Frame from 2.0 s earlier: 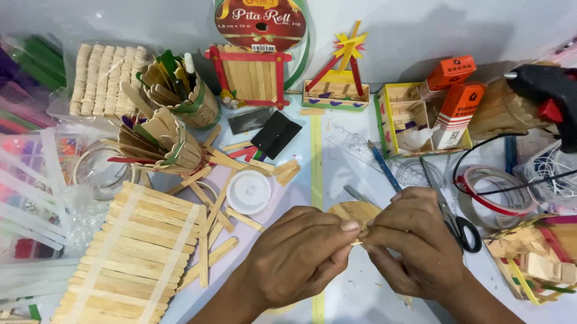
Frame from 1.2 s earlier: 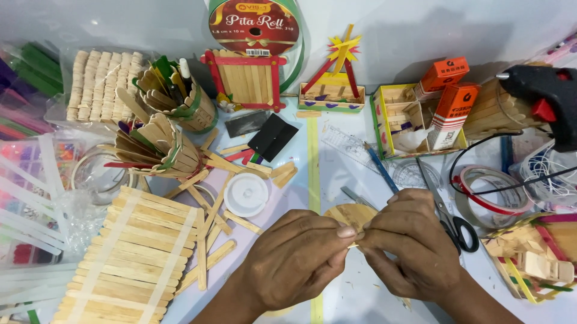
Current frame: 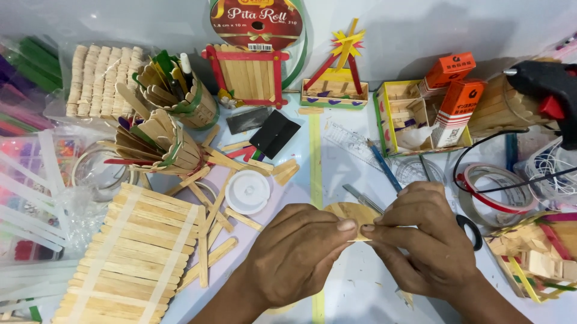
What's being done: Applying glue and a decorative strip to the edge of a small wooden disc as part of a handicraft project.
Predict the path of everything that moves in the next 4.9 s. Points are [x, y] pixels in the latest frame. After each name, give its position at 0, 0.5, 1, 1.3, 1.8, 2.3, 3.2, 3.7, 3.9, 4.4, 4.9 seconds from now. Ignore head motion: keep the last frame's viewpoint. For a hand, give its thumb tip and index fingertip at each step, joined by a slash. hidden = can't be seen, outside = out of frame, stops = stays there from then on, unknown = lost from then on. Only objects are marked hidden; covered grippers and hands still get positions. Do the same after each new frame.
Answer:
small wooden disc: [355, 217] [356, 218] [353, 218] [360, 211] [353, 205] [353, 209] stops
small white glue bottle: [415, 136] [415, 136] [415, 136] [415, 136] [415, 136] [418, 136] [395, 206] [384, 211] stops
left hand: [344, 238]/[347, 227] [338, 240]/[341, 239] [327, 235]/[336, 234] [336, 225]/[356, 226] [338, 216]/[339, 218] [336, 217]/[343, 218] [320, 208]/[336, 216] [335, 215]/[344, 215] stops
right hand: [369, 238]/[365, 230] [372, 236]/[374, 231] [375, 231]/[374, 227] [372, 229]/[371, 225] [428, 166]/[453, 166] [416, 141]/[418, 127] [407, 209]/[384, 190] [415, 199]/[377, 198] [415, 201]/[378, 199] [418, 203]/[379, 200] [424, 204]/[380, 203]

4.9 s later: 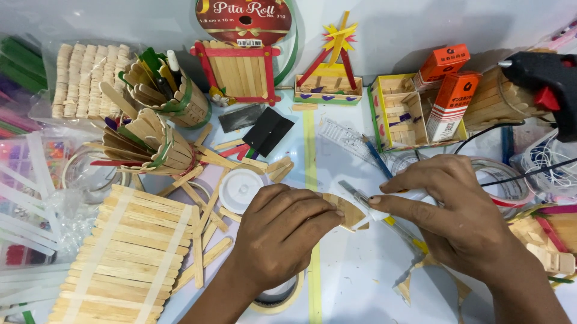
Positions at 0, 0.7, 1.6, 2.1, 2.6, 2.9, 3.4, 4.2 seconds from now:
small white glue bottle: [378, 214] [378, 216] [378, 216] [380, 216] [379, 216] [379, 216] [382, 214] [462, 131]
right hand: [420, 201]/[376, 201] [419, 210]/[376, 204] [414, 211]/[374, 205] [418, 205]/[379, 204] [414, 210]/[375, 206] [417, 211]/[374, 206] [414, 208]/[378, 204] [452, 142]/[470, 111]

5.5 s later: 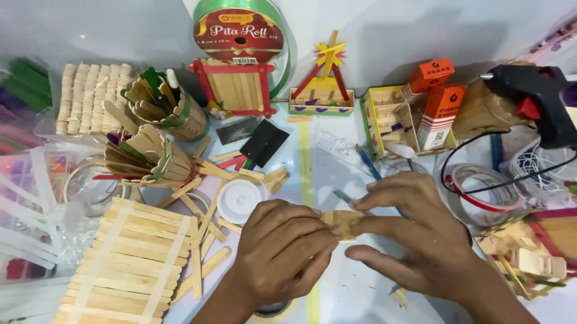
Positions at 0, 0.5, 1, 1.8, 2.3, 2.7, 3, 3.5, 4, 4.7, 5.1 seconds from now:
left hand: [333, 238]/[331, 240] [329, 241]/[332, 236] [335, 246]/[339, 238] [333, 245]/[336, 238] [339, 247]/[335, 242] [336, 245]/[332, 234] [328, 242]/[330, 240] [326, 242]/[330, 240] [317, 238]/[324, 237] [326, 236]/[329, 233] [325, 233]/[326, 230]
right hand: [348, 253]/[356, 226] [346, 244]/[351, 232] [350, 244]/[353, 239] [356, 241]/[354, 236] [353, 248]/[357, 241] [359, 246]/[359, 239] [351, 247]/[353, 231] [351, 242]/[351, 238] [348, 238]/[351, 227] [353, 236]/[354, 228] [345, 250]/[356, 213]

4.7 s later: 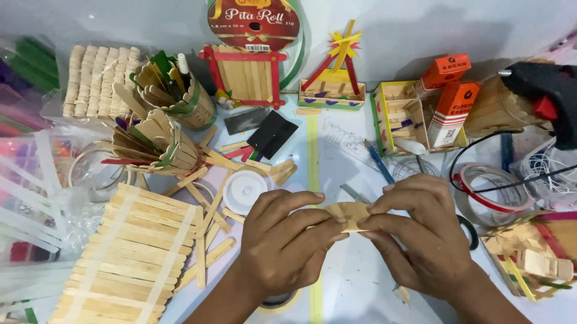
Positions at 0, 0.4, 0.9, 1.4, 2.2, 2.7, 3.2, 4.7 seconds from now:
small wooden disc: [350, 216] [347, 213] [347, 243] [337, 226] [325, 224] [295, 199] [308, 206] [315, 224]
yellow and clear utility knife: [355, 194] [355, 194] [355, 194] [355, 194] [355, 194] [378, 215] [378, 178] [358, 221]
left hand: [338, 229]/[341, 226] [338, 226]/[338, 223] [339, 233]/[354, 217] [343, 220]/[337, 209] [347, 215]/[343, 215] [300, 179]/[302, 173] [311, 187]/[314, 185] [326, 212]/[326, 197]
right hand: [364, 231]/[365, 222] [355, 243]/[368, 207] [375, 231]/[367, 238] [374, 200]/[358, 192] [347, 221]/[347, 225] [383, 235]/[388, 219] [392, 198]/[375, 178] [369, 218]/[354, 200]

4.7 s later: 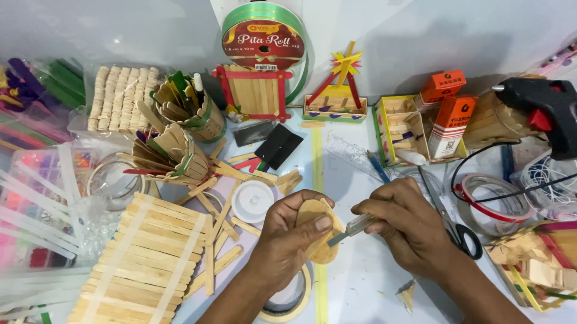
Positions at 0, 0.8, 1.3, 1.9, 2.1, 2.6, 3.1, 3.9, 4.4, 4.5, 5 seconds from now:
small wooden disc: [319, 231] [320, 230] [325, 231] [331, 240] [331, 241] [334, 247] [337, 251] [346, 225] [344, 225] [333, 233] [324, 237]
yellow and clear utility knife: [358, 226] [399, 203] [379, 216] [363, 232] [363, 235] [362, 233] [374, 225] [383, 219] [383, 219] [384, 221] [365, 228]
left hand: [329, 220]/[330, 206] [329, 222]/[329, 209] [337, 229]/[341, 199] [340, 241]/[349, 202] [340, 244]/[348, 204] [341, 250]/[353, 207] [341, 259]/[333, 243] [333, 229]/[355, 250] [336, 235]/[349, 246] [343, 234]/[342, 226] [331, 225]/[337, 213]
right hand: [371, 225]/[356, 209] [408, 206]/[388, 185] [389, 216]/[371, 197] [374, 234]/[353, 213] [375, 236]/[354, 216] [376, 233]/[355, 214] [385, 228]/[361, 208] [395, 223]/[375, 197] [395, 223]/[375, 197] [397, 226]/[375, 200] [377, 235]/[357, 210]

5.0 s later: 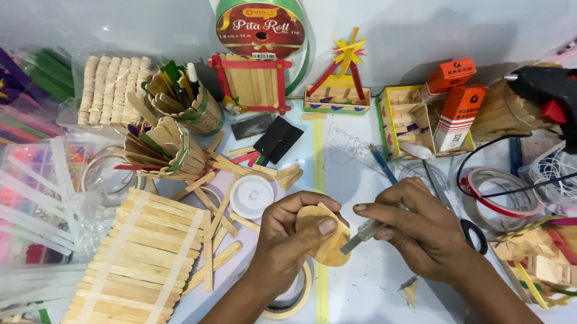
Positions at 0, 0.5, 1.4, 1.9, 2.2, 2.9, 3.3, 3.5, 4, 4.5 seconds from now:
small wooden disc: [325, 235] [328, 237] [326, 237] [298, 215] [324, 234] [327, 237] [325, 238] [322, 233] [326, 235] [326, 236]
yellow and clear utility knife: [369, 229] [370, 220] [360, 229] [367, 235] [363, 223] [357, 227] [359, 232] [361, 240] [358, 225] [357, 230]
left hand: [333, 223]/[339, 211] [336, 222]/[346, 211] [336, 222]/[343, 211] [299, 200]/[304, 183] [334, 217]/[341, 208] [337, 222]/[344, 211] [334, 221]/[342, 212] [327, 216]/[335, 205] [334, 218]/[341, 207] [333, 218]/[340, 205]
right hand: [381, 233]/[359, 207] [385, 220]/[364, 224] [372, 228]/[358, 237] [379, 228]/[366, 241] [373, 222]/[358, 229] [368, 225]/[353, 235] [371, 229]/[356, 239] [372, 234]/[359, 248] [370, 222]/[353, 229] [367, 228]/[352, 238]

